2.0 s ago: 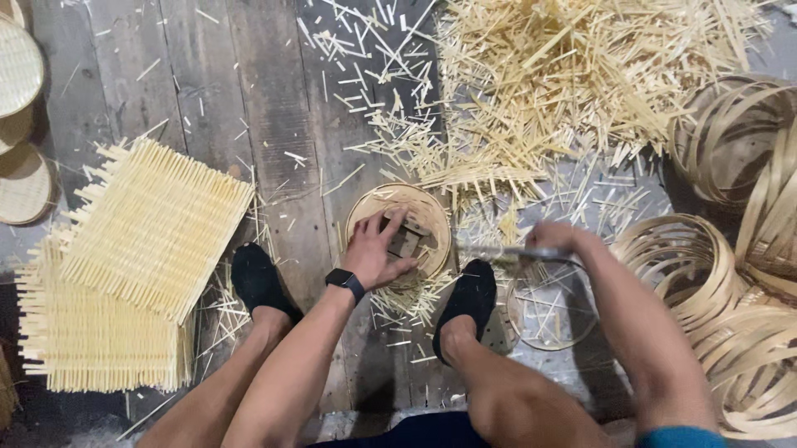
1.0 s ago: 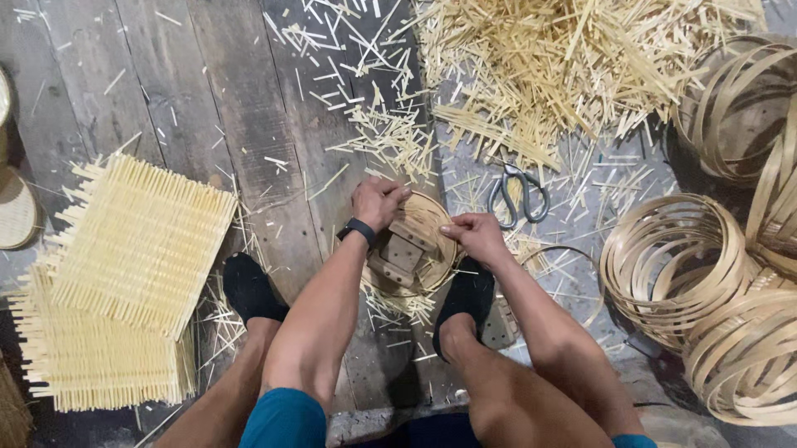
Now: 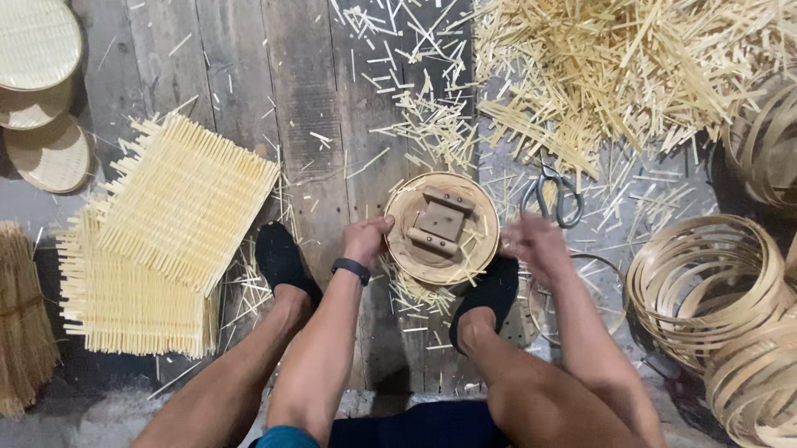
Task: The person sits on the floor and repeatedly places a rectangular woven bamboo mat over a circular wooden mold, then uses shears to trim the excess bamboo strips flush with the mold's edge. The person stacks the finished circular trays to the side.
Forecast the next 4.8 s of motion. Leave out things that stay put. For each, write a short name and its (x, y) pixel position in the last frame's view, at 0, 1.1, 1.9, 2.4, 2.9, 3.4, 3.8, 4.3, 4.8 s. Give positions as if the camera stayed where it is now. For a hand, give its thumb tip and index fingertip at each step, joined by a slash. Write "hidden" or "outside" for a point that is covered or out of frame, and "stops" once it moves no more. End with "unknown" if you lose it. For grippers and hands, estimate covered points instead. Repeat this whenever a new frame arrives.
round wooden mold: (441, 227) (434, 207) (440, 207) (504, 209) (463, 208) (405, 206) (392, 199) (400, 210) hidden
round woven bamboo tray: (441, 229) (437, 181) (430, 173) (415, 204) outside outside stops
woven bamboo mat: (189, 199) (189, 199) (189, 199) (189, 199) (189, 199) (189, 199) (156, 191) (294, 136) (401, 191)
left hand: (390, 220)/(390, 221) (395, 222)/(393, 206) (385, 180)/(397, 163) (376, 234)/(385, 236) (399, 195)/(407, 209) (297, 189)/(290, 172) (218, 213)/(203, 208) (314, 217)/(318, 196) (346, 205)/(331, 191)
right hand: (527, 222)/(520, 222) (459, 215)/(481, 181) (452, 224)/(476, 181) (521, 222)/(529, 183) (494, 221)/(488, 193) (450, 208)/(446, 212) (444, 205)/(438, 207) (502, 185)/(477, 187) (463, 199)/(463, 185)

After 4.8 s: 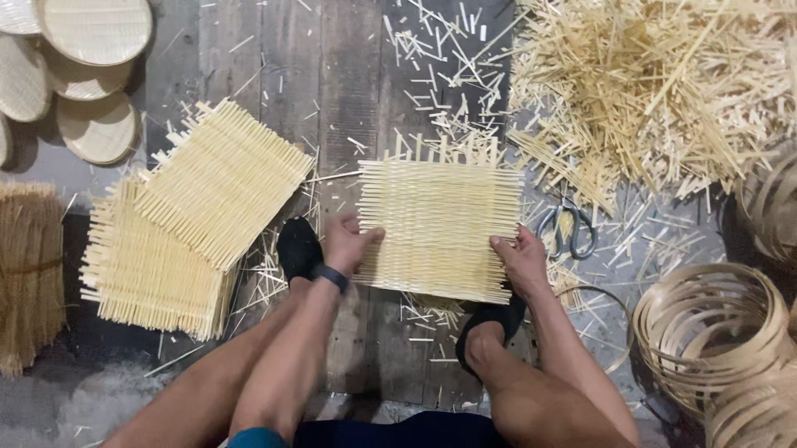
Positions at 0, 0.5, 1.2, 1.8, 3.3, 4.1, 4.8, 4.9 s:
woven bamboo mat: (438, 224) (449, 231) (456, 223) stops
bundle of bamboo hoops: (710, 331) (710, 331) outside (736, 282) (684, 253) stops
thin bamboo hoop: hidden hidden hidden hidden (462, 293) (438, 265) (427, 231) (428, 205)
left hand: (382, 230)/(368, 216) (384, 237)/(375, 232) (355, 219)/(321, 205) (345, 221)/(311, 206) (449, 264)/(466, 249) (452, 283)/(462, 243) (450, 301)/(463, 274) (453, 310)/(473, 291)
right hand: (493, 240)/(493, 228) (580, 279)/(605, 263) (667, 312)/(669, 302) (664, 293)/(670, 283) (489, 294)/(488, 279) (471, 309)/(471, 292) (514, 264)/(512, 247) (565, 211)/(550, 201)

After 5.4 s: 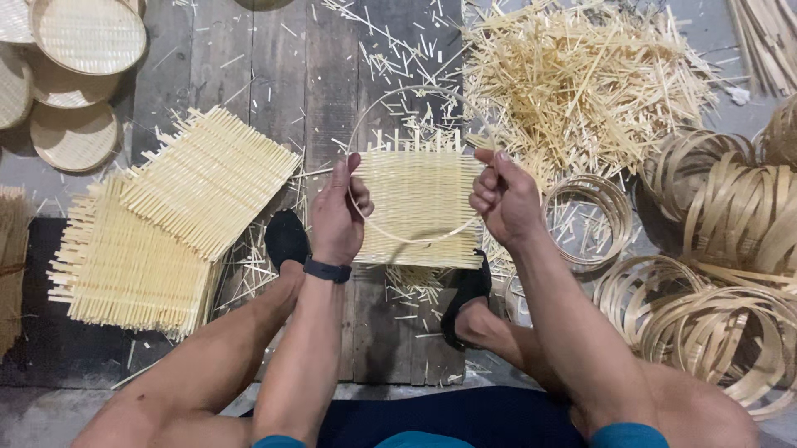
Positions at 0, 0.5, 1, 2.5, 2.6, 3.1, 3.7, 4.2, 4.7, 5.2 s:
round wooden mold: hidden hidden hidden hidden hidden hidden hidden hidden (415, 206) (400, 220)
woven bamboo mat: (418, 203) (418, 203) (418, 203) (418, 203) (418, 203) (415, 199) (411, 206) (412, 209) (422, 206) (406, 219)
thin bamboo hoop: (417, 164) (420, 218) (408, 214) (407, 214) (406, 217) (414, 210) (411, 214) (410, 214) hidden hidden
left hand: (337, 163)/(360, 157) (351, 181)/(360, 193) (359, 204)/(355, 197) (358, 207)/(353, 206) (359, 209)/(355, 208) (403, 171)/(402, 165) (402, 170)/(400, 172) (412, 182)/(404, 172) (386, 248)/(406, 233) (407, 235)/(379, 195)
right hand: (503, 151)/(478, 155) (482, 157)/(479, 187) (455, 207)/(460, 203) (455, 209)/(458, 205) (453, 209)/(457, 205) (380, 258)/(388, 219) (418, 169)/(417, 168) (476, 153)/(466, 162) (501, 243)/(499, 242) (483, 246)/(509, 225)

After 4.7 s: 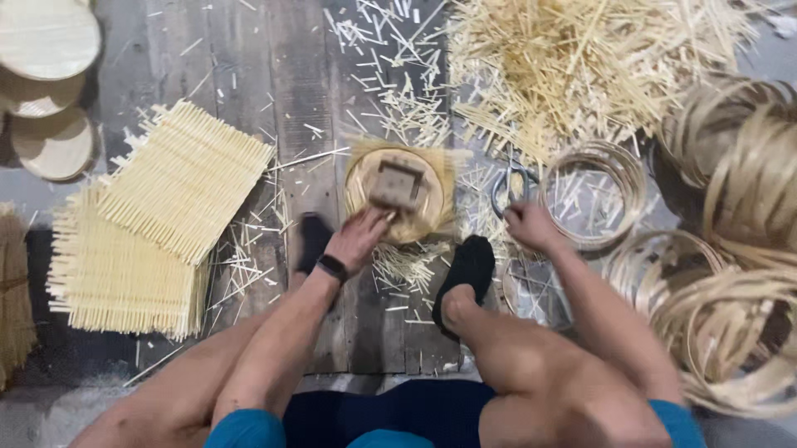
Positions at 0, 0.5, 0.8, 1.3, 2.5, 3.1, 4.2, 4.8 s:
metal shears: (514, 178) (514, 178) (501, 194) (475, 210) (448, 190) (449, 193) (435, 189) (451, 193)
round wooden mold: (396, 189) (388, 202) (384, 203) (385, 208) stops
woven bamboo mat: (398, 192) (390, 207) (384, 206) (385, 212) (383, 210) (383, 214) (383, 213) (385, 207)
left hand: (370, 236)/(388, 219) (398, 216)/(362, 178) (403, 220)/(377, 180) (413, 219)/(384, 183) (409, 238)/(406, 197) (393, 241)/(392, 188) (370, 240)/(410, 204) (395, 237)/(375, 181)
right hand: (506, 215)/(506, 212) (491, 215)/(520, 190) (503, 221)/(520, 202) (471, 230)/(493, 217) (460, 210)/(478, 197) (464, 213)/(481, 200) (455, 207)/(460, 193) (470, 213)/(473, 192)

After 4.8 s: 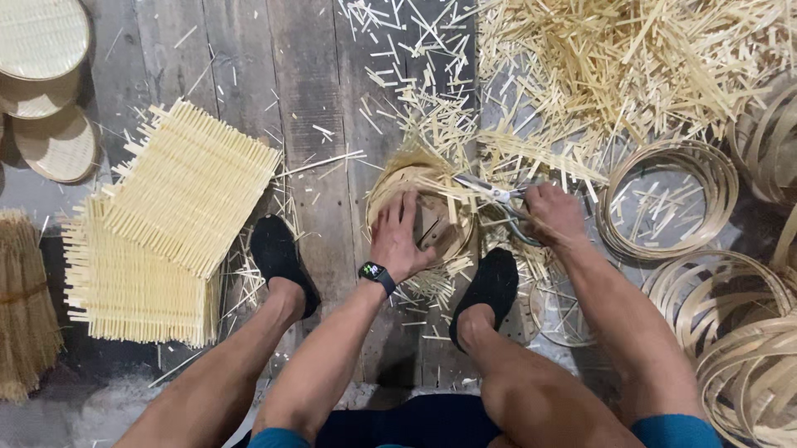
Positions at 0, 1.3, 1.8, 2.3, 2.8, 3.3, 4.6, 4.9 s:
metal shears: (501, 198) (512, 205) (510, 198) (500, 205) (563, 151) stops
round wooden mold: (425, 221) (423, 217) (428, 224) (427, 227) (426, 229) (431, 237) (434, 217) (427, 210)
woven bamboo mat: (422, 218) (422, 219) (426, 224) (426, 227) (425, 229) (430, 238) (434, 216) (426, 210)
left hand: (431, 251)/(411, 187) (436, 255)/(417, 183) (422, 263)/(437, 194) (408, 267)/(443, 202) (418, 186)/(409, 164) (435, 184)/(430, 179) (410, 259)/(415, 261) (400, 251)/(393, 233)
right hand: (521, 219)/(528, 194) (523, 219)/(531, 197) (515, 207)/(529, 203) (509, 208)/(517, 194) (555, 172)/(591, 159) (475, 229)/(479, 227) (472, 244)/(473, 249) (471, 237)/(483, 220)

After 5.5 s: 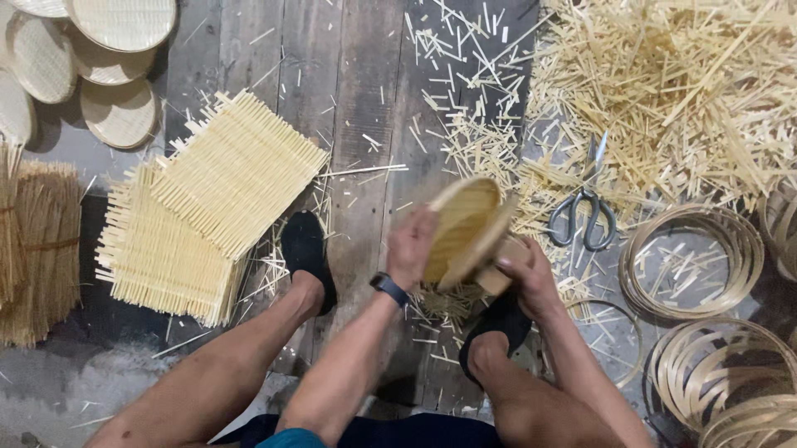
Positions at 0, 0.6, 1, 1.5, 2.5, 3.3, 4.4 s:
round wooden mold: (483, 249) (529, 250) (462, 235) (448, 223) (448, 244) hidden hidden
woven bamboo mat: (456, 227) (383, 37) hidden hidden hidden hidden hidden
woven bamboo mat: (239, 174) (239, 174) (239, 174) (244, 164) (401, 154) (444, 221) (452, 254)
left hand: (428, 221)/(427, 210) (355, 156)/(363, 156) (426, 223)/(422, 218) (283, 202)/(270, 192) (372, 226)/(386, 217) (383, 225)/(383, 218) (403, 196)/(441, 187)
right hand: (502, 259)/(505, 235) (557, 267)/(545, 242) (523, 236)/(490, 229) (493, 245)/(481, 250) (549, 233)/(512, 230) (534, 234)/(544, 229) (636, 279)/(604, 269)

